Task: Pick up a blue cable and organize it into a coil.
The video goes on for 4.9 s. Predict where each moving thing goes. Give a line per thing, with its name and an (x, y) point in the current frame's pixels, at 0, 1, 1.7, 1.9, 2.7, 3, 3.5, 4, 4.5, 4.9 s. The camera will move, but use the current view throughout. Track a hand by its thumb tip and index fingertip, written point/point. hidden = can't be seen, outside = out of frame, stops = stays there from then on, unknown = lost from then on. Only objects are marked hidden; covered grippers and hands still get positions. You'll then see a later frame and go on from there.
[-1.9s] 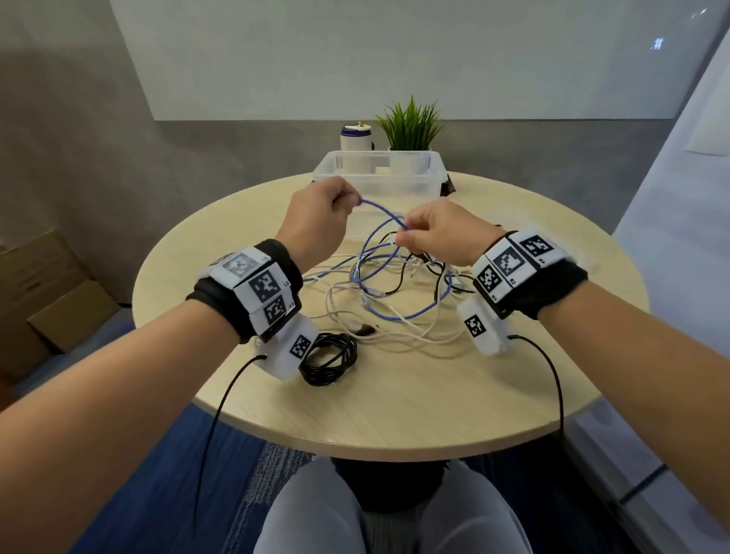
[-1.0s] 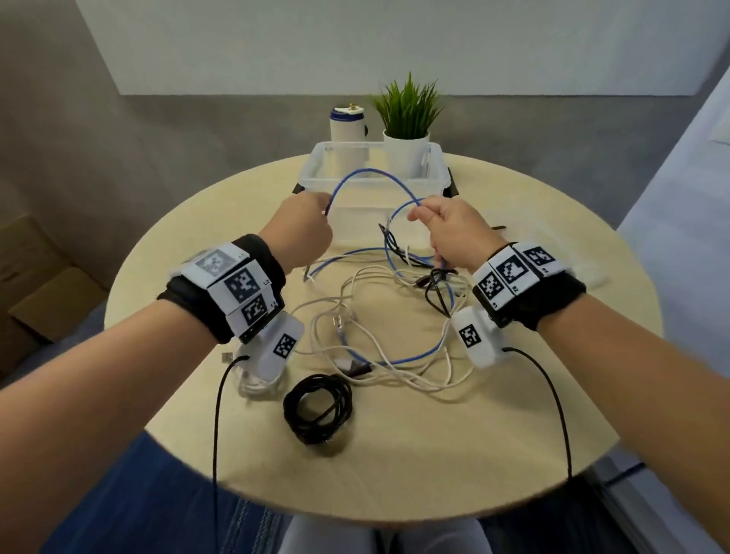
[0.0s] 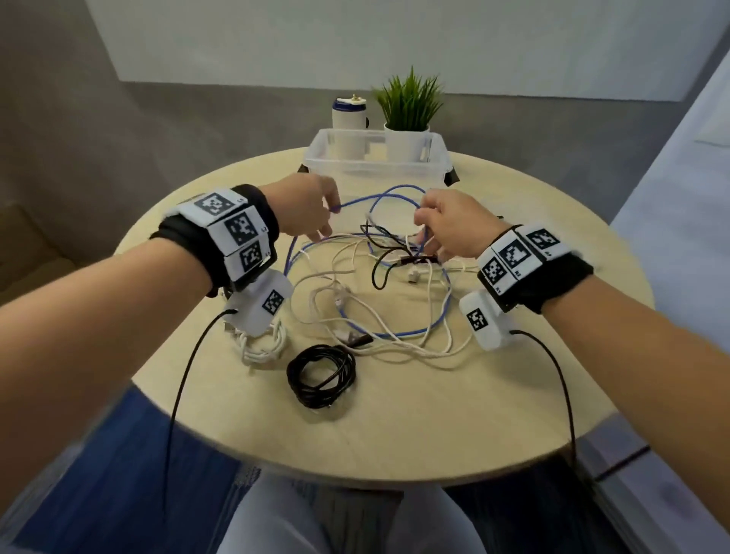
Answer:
blue ethernet cable: (379, 234) (384, 228) (390, 229) (385, 246) (362, 251) (368, 251) (378, 251) (363, 263) (364, 269) (364, 276)
left hand: (327, 211)/(338, 214) (315, 160)/(323, 169) (351, 181)/(342, 117) (361, 184)/(366, 186) (315, 221)/(325, 231) (309, 168)/(327, 137) (350, 161)/(362, 177) (319, 188)/(327, 199) (305, 244)/(313, 248) (320, 300)/(317, 302)
right hand: (418, 216)/(414, 225) (448, 150)/(446, 160) (419, 153)/(403, 155) (400, 180)/(395, 188) (465, 129)/(456, 130) (427, 170)/(428, 159) (435, 206)/(433, 214) (425, 159)/(416, 183) (427, 215)/(413, 225) (427, 244)/(415, 252)

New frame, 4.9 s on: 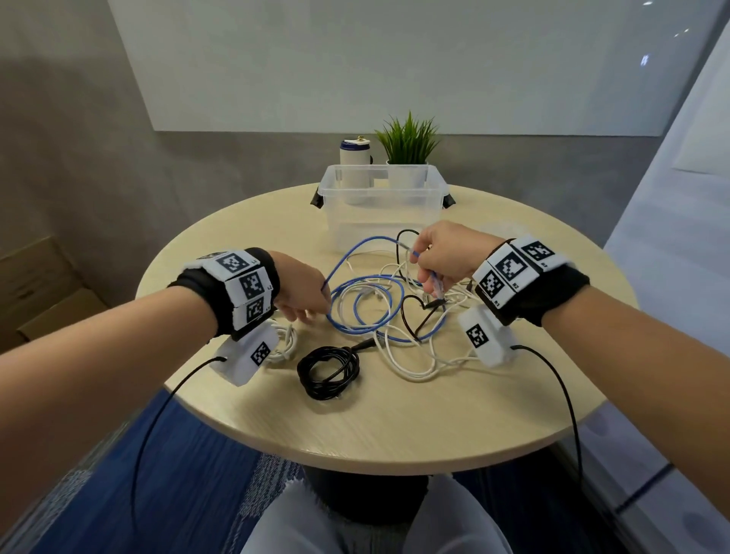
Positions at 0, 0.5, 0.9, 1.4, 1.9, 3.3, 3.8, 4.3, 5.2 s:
blue ethernet cable: (367, 286) (375, 289) (378, 237) (375, 189) (377, 227) (382, 196) (384, 241) (385, 213) (377, 232)
left hand: (328, 307)/(325, 312) (323, 330)/(329, 324) (348, 230)/(344, 245) (339, 179)/(345, 205) (331, 197)/(352, 207) (341, 217)/(344, 214) (382, 229)/(376, 230) (354, 173)/(356, 198) (364, 197)/(358, 188)
right hand: (422, 256)/(412, 263) (417, 264)/(408, 273) (421, 255)/(414, 270) (416, 211)/(411, 192) (404, 247)/(388, 213) (418, 163)/(409, 167) (393, 207)/(384, 202) (434, 251)/(425, 255) (400, 187)/(389, 183)

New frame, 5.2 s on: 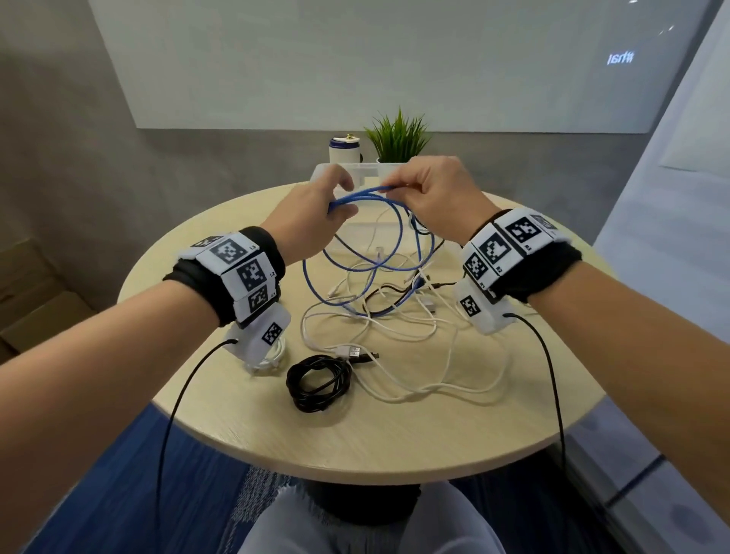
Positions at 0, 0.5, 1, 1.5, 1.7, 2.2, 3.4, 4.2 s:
blue ethernet cable: (367, 234) (372, 223) (362, 197) (360, 228) (360, 231) (364, 197) (359, 235) (389, 265)
left hand: (353, 198)/(347, 188) (340, 175)/(338, 196) (317, 167)/(316, 194) (330, 209)/(323, 218) (347, 234)/(331, 221) (311, 166)/(326, 173) (352, 210)/(336, 218) (358, 202)/(376, 199)
right hand: (390, 188)/(379, 183) (423, 222)/(422, 223) (433, 165)/(433, 171) (424, 177)/(418, 174) (414, 174)/(403, 164) (416, 183)/(412, 187) (438, 180)/(440, 172) (407, 191)/(395, 204)

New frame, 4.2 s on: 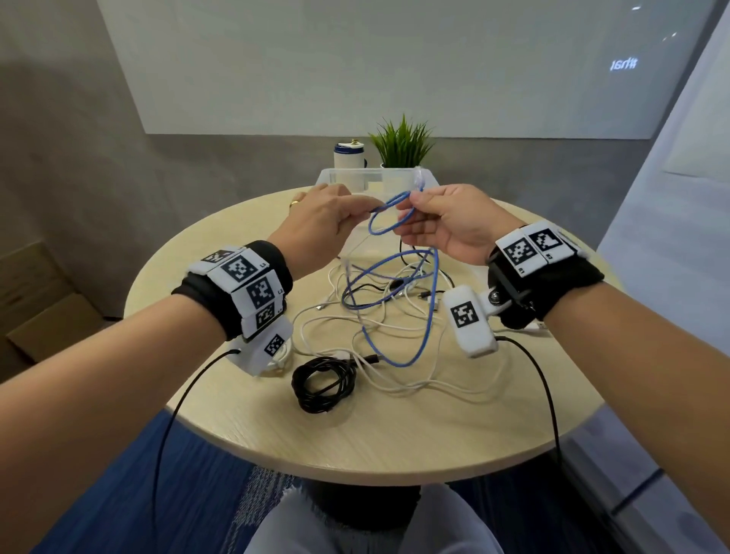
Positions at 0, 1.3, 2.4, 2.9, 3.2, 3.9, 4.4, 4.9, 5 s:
blue ethernet cable: (394, 268) (393, 266) (397, 263) (395, 245) (392, 245) (430, 196) (421, 247) (411, 223) (414, 218)
left hand: (363, 207)/(380, 203) (329, 215)/(354, 207) (340, 204)/(353, 201) (359, 205)/(363, 209) (346, 195)/(361, 208) (411, 401)/(421, 383) (393, 237)/(399, 257) (336, 218)/(346, 212) (364, 242)/(369, 235)
right hand: (411, 195)/(399, 208) (408, 200)/(403, 211) (406, 204)/(400, 220) (411, 187)/(399, 192) (405, 201)/(397, 210) (458, 153)/(446, 154) (437, 195)/(424, 200) (441, 171)/(426, 175) (439, 166)/(425, 167)

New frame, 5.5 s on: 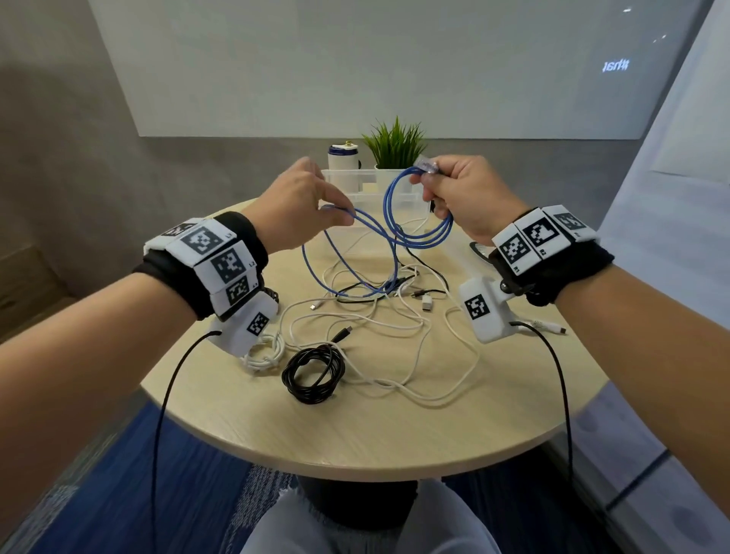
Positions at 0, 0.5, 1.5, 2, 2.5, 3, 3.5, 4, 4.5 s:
blue ethernet cable: (399, 223) (379, 244) (383, 223) (388, 228) (395, 225) (395, 199) (387, 205) (414, 226) (402, 213)
left hand: (354, 215)/(358, 209) (367, 226)/(364, 207) (375, 220)/(369, 209) (372, 217)/(377, 224) (374, 221)/(382, 235) (396, 270)/(399, 261) (392, 259)/(389, 267) (351, 243)/(348, 246) (327, 210)/(333, 212)
right hand: (424, 177)/(410, 181) (382, 211)/(371, 214) (400, 191)/(395, 193) (404, 191)/(394, 196) (416, 163)/(417, 178) (431, 135)/(434, 150) (418, 148)/(419, 164) (417, 169)/(423, 188) (407, 166)/(411, 179)

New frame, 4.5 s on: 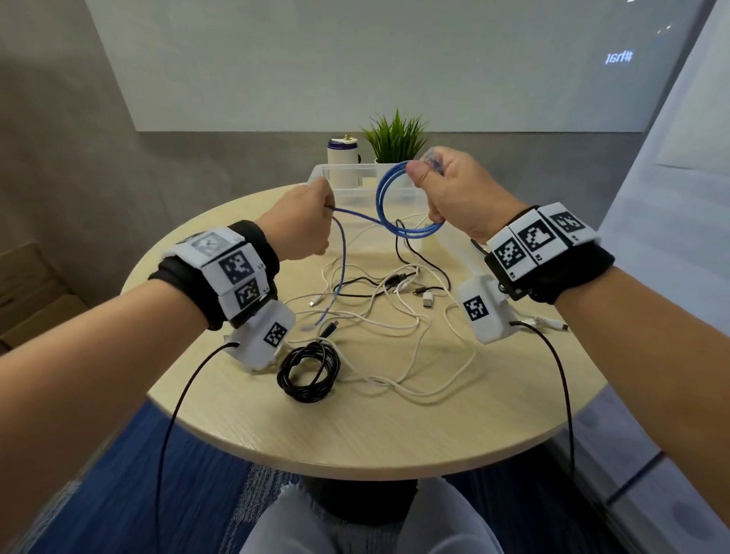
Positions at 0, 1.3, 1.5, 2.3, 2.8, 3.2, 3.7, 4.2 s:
blue ethernet cable: (401, 208) (398, 230) (394, 225) (384, 222) (381, 210) (384, 189) (392, 175) (386, 210)
left hand: (326, 206)/(331, 208) (363, 216)/(380, 205) (374, 205)/(361, 192) (365, 196)/(353, 166) (351, 178)/(365, 196) (408, 235)/(395, 259) (368, 259)/(365, 251) (337, 213)/(310, 180)
right hand: (407, 159)/(411, 173) (396, 194)/(389, 196) (393, 195)/(385, 193) (395, 205)/(389, 202) (405, 210)/(399, 197) (403, 186)/(402, 181) (419, 161)/(417, 159) (410, 183)/(404, 185)

